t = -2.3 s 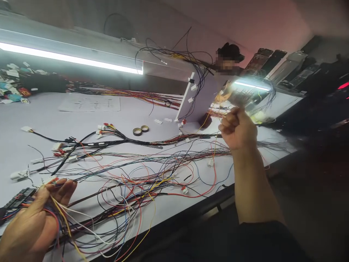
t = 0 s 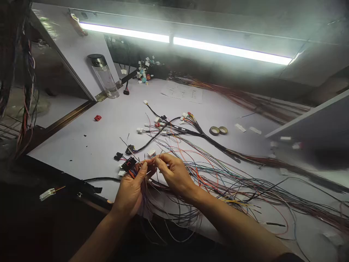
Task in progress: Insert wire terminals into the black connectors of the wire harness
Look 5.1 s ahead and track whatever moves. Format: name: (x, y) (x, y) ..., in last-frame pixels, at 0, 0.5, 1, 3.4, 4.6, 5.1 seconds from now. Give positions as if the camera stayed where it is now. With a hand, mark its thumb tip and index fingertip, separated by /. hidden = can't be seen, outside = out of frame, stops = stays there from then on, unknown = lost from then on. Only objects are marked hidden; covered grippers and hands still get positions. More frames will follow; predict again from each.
black multi-pin connector with wires: (130, 165) (128, 164) (129, 148) (91, 148) (104, 161) (103, 165)
bunch of loose colored wires: (153, 196) (150, 205) (154, 188) (140, 180) (162, 199) (160, 199)
left hand: (150, 163)/(152, 160) (145, 162)/(147, 159) (146, 147)/(151, 146) (126, 147)/(120, 149) (130, 157)/(129, 156) (97, 160)/(120, 156)
right hand: (156, 159)/(151, 167) (143, 171)/(138, 177) (144, 150)/(144, 161) (116, 142)/(114, 144) (136, 160)/(136, 159) (139, 159)/(137, 161)

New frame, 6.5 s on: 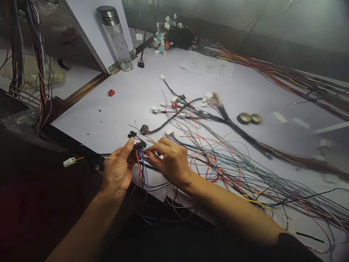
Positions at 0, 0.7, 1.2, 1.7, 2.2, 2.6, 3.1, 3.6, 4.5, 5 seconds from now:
black multi-pin connector with wires: (139, 147) (140, 148) (141, 148) (135, 146) (137, 149) (139, 150) (139, 151) (137, 152) stops
bunch of loose colored wires: (176, 198) (176, 199) (175, 200) (176, 197) (178, 200) (178, 202) (179, 204) stops
left hand: (134, 140)/(135, 144) (136, 143)/(134, 150) (135, 147)/(139, 141) (123, 146)/(132, 140) (121, 146)/(135, 142) (125, 150)/(138, 143) (125, 151)/(138, 146) (123, 148)/(137, 146) (126, 154)/(137, 148) (126, 153)/(137, 148)
right hand: (149, 150)/(149, 154) (148, 150)/(146, 153) (148, 150)/(147, 154) (149, 147)/(145, 150) (147, 151)/(146, 151) (148, 152)/(146, 152) (152, 154)/(150, 154) (156, 158)/(153, 158) (160, 157)/(158, 163) (157, 158)/(155, 159)

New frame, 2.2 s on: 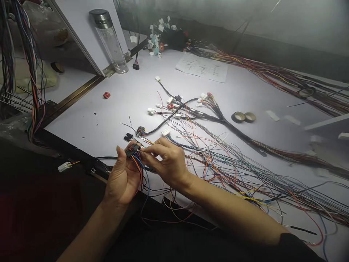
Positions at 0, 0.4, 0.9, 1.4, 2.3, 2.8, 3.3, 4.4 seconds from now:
black multi-pin connector with wires: (133, 151) (135, 152) (135, 153) (133, 155) (132, 158) (134, 157) (134, 158) (138, 157)
bunch of loose colored wires: (174, 200) (175, 202) (175, 204) (176, 205) (176, 205) (177, 205) (177, 206) (179, 209)
left hand: (117, 149)/(131, 144) (121, 153)/(133, 145) (121, 154)/(134, 148) (119, 151)/(133, 148) (121, 156)/(133, 150) (121, 155)/(133, 150) (123, 156)/(134, 151) (126, 155)/(138, 150)
right hand: (143, 153)/(142, 152) (144, 154)/(143, 154) (147, 156)/(146, 155) (152, 159)/(149, 159) (155, 159)/(154, 165) (153, 159)/(151, 160) (154, 161)/(152, 162) (151, 162)/(154, 166)

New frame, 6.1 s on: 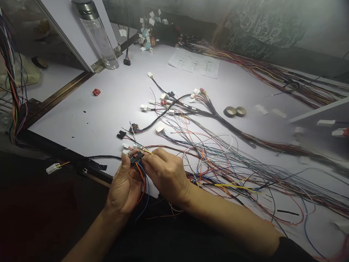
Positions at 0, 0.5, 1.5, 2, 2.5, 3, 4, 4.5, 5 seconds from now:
black multi-pin connector with wires: (136, 157) (135, 154) (127, 130) (114, 129) (96, 119) (113, 125) (115, 124) (112, 123) (117, 124)
bunch of loose colored wires: (173, 207) (174, 203) (162, 195) (168, 181) (166, 176) (164, 171) (162, 175) stops
left hand: (126, 153)/(138, 150) (124, 152)/(135, 149) (132, 133)/(141, 133) (120, 132)/(128, 136) (103, 125)/(107, 128) (126, 127)/(128, 128) (138, 131)/(131, 129) (134, 130)/(129, 128) (139, 134)/(136, 128)
right hand: (144, 159)/(145, 165) (146, 160)/(143, 155) (144, 153)/(141, 155) (156, 140)/(150, 139) unknown

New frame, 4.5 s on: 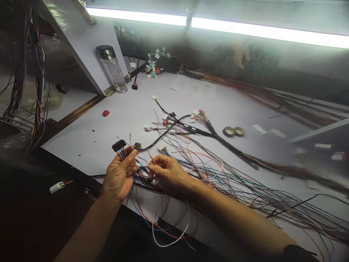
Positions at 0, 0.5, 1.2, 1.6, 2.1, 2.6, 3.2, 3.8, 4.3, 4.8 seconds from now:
black multi-pin connector with wires: (119, 146) (124, 146) (125, 143) (113, 133) (137, 141) (145, 141) (142, 142) (134, 147) (124, 151) (142, 168)
bunch of loose colored wires: (164, 200) (162, 199) (170, 188) (161, 156) (158, 159) (163, 164) (169, 167) (178, 166) (174, 172) (163, 166)
left hand: (138, 152)/(134, 149) (143, 156)/(140, 149) (143, 151)/(140, 145) (138, 143)/(131, 140) (159, 156)/(152, 148) (163, 158)/(156, 151) (157, 158)/(152, 153) (149, 164)/(146, 158) (143, 167)/(139, 162) (157, 185)/(153, 179)
right hand: (147, 166)/(150, 168) (150, 156)/(147, 168) (153, 153)/(152, 153) (145, 120)/(144, 119) (147, 125)/(148, 123) (152, 126)/(155, 125) (156, 140)/(155, 130) (176, 126)/(179, 127) (169, 131)/(165, 134) (162, 127)/(156, 129)

